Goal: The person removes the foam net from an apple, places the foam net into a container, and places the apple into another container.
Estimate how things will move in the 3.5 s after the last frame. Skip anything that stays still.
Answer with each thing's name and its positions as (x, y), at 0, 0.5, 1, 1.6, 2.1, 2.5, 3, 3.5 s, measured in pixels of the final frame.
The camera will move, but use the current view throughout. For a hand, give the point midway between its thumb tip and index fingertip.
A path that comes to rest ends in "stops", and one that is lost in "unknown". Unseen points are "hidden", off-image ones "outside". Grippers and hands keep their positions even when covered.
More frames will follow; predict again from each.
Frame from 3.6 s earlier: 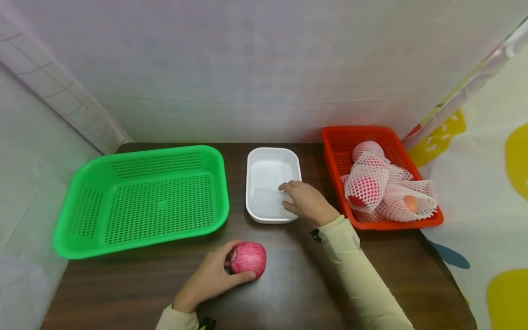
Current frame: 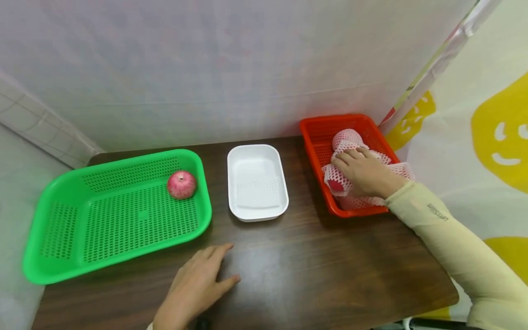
large red apple: (340, 179) (318, 196) (266, 254) (254, 259) (246, 261) (237, 251) (229, 257) (230, 259)
white foam net: (339, 176) (318, 196) (265, 254) (256, 259) (256, 261) (264, 250) (258, 181) (250, 164)
left hand: (235, 259) (236, 261) (242, 266) (246, 255) (242, 259) (231, 251) (224, 255) (227, 258)
right hand: (335, 178) (315, 195) (266, 249) (252, 253) (259, 255) (273, 239) (272, 173) (258, 151)

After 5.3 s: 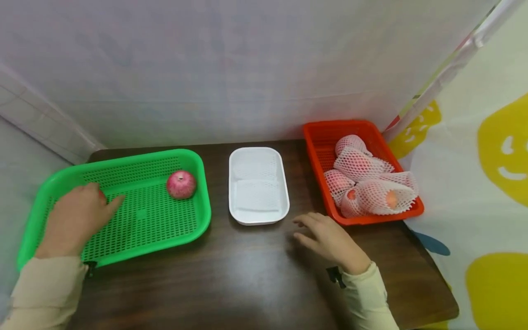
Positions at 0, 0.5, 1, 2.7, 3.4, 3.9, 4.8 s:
large red apple: (98, 198) (83, 249) stops
large red apple: (353, 164) (353, 164) (353, 164) (353, 159) (334, 170) (280, 246) (263, 262)
white foam net: (356, 164) (356, 164) (356, 164) (350, 159) (331, 170) (278, 246) (262, 262)
left hand: (117, 203) (228, 258) (233, 262) (238, 265) (237, 262) (237, 263) (247, 262)
right hand: (292, 229) (289, 230) (323, 191) (346, 161) (333, 172) (281, 245) (263, 260)

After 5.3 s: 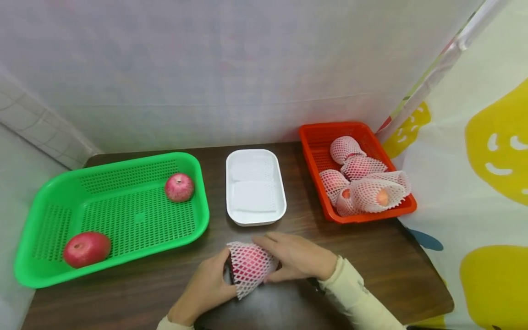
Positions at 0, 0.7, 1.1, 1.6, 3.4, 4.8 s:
large red apple: (250, 265) (231, 273) (231, 273) (225, 269) (89, 211) (78, 219)
white foam net: (251, 266) (271, 220) (255, 198) (255, 200) stops
left hand: (241, 268) (228, 273) (228, 272) (223, 269) (84, 202) (213, 267)
right hand: (257, 259) (289, 221) (268, 192) (274, 192) (289, 233) (332, 189)

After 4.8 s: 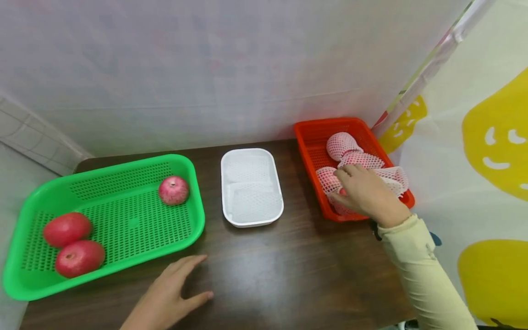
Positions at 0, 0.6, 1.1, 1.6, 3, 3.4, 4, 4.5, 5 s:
orange-red apple: hidden (366, 190) (348, 191) (281, 253) (247, 276) (240, 274) (233, 282) (228, 283) (233, 277)
white foam net: (394, 188) (363, 188) (345, 190) (278, 253) (247, 275) (248, 271) (260, 182) (248, 177) (250, 177)
left hand: (209, 272) (214, 274) (217, 273) (218, 273) (241, 276) (235, 276) (232, 279) (230, 282) (234, 279)
right hand: (329, 188) (361, 193) (339, 191) (276, 251) (244, 275) (261, 263) (276, 183) (261, 173) (278, 213)

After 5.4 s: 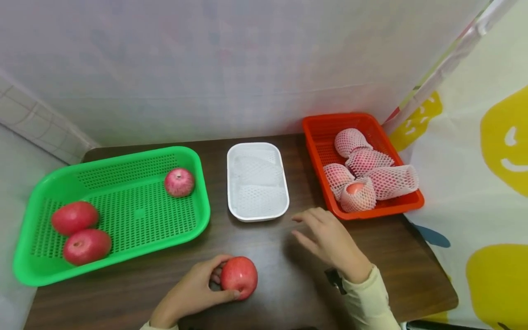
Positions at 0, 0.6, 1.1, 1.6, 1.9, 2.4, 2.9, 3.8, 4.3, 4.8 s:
orange-red apple: (238, 278) (120, 195) (111, 195) (122, 223) stops
red apple in white foam net: (337, 177) (337, 177) (337, 177) (337, 177) (337, 177) (337, 177) (336, 177) (336, 162) (327, 181) (277, 247)
left hand: (236, 274) (126, 198) (112, 200) (152, 219) (206, 253) (223, 263) (227, 266) (230, 267) unknown
right hand: (291, 226) (286, 230) (287, 234) (286, 235) (283, 237) (309, 208) (331, 166) (334, 161) (325, 182) (277, 245)

